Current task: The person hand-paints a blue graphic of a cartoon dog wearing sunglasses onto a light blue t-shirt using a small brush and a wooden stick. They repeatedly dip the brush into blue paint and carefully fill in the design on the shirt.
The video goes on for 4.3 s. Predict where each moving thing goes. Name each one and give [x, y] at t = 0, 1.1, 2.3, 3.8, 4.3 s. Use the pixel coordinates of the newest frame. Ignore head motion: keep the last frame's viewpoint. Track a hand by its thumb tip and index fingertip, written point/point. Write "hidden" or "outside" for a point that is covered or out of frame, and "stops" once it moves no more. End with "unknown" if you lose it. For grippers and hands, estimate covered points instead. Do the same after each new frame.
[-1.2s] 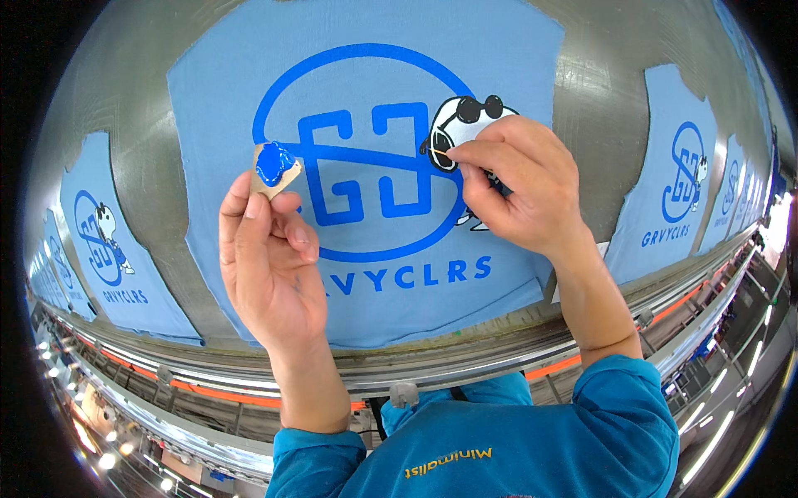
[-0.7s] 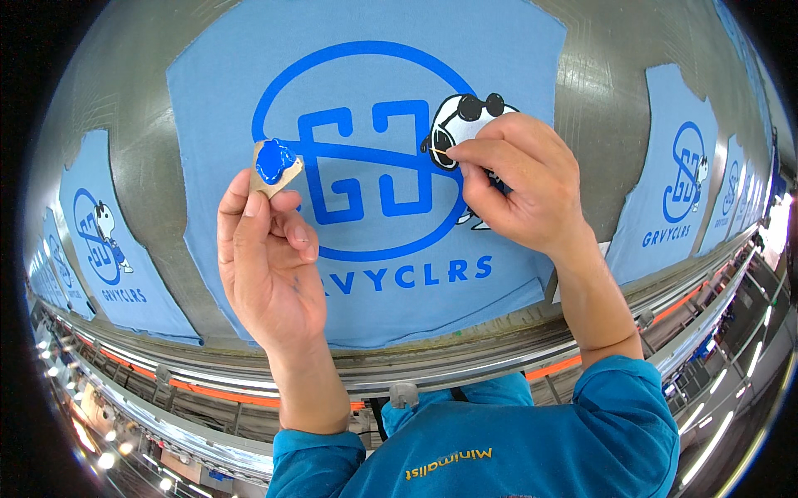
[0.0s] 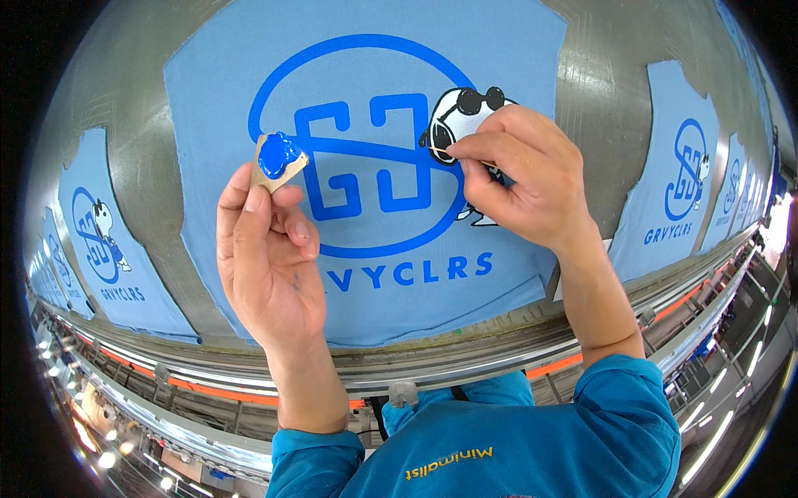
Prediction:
cardboard scrap with blue paint: [278, 159] [249, 170] [149, 384] [69, 223] [73, 224]
thin wooden stick: [439, 149] [561, 134] hidden [123, 237] [118, 238]
left hand: [240, 206]/[249, 160] [219, 221]/[221, 186] [151, 396]/[149, 385] [65, 242]/[69, 221] [67, 244]/[70, 223]
right hand: [472, 160]/[465, 153] [558, 163]/[543, 145] [232, 317]/[234, 308] [133, 251]/[121, 244] [127, 247]/[116, 242]

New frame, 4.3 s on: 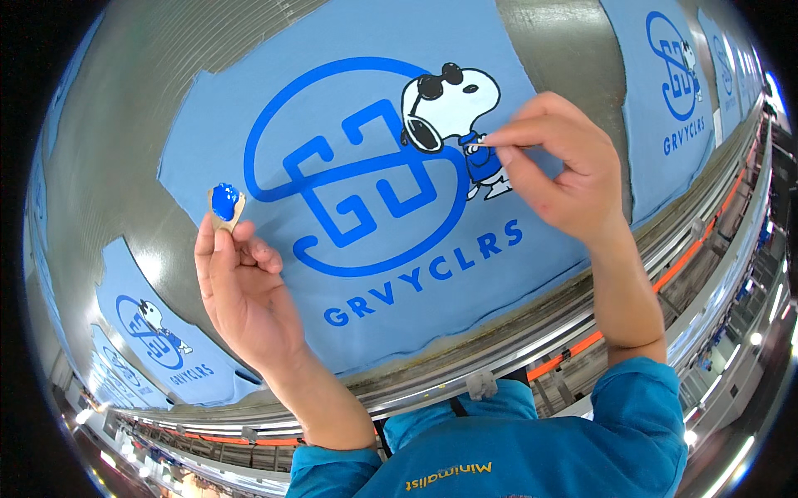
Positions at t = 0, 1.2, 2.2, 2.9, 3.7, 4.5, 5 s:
cardboard scrap with blue paint: [226, 204] [232, 208] hidden [234, 207] [237, 205] [250, 203] [348, 205]
thin wooden stick: [474, 144] [419, 136] [423, 143] [424, 145] [421, 135] [425, 143] [428, 153]
right hand: [507, 150]/[492, 142] [456, 143]/[441, 138] [455, 147]/[444, 139] [458, 146]/[442, 141] [456, 141]/[441, 134] [459, 147]/[446, 143] [460, 161]/[449, 155]

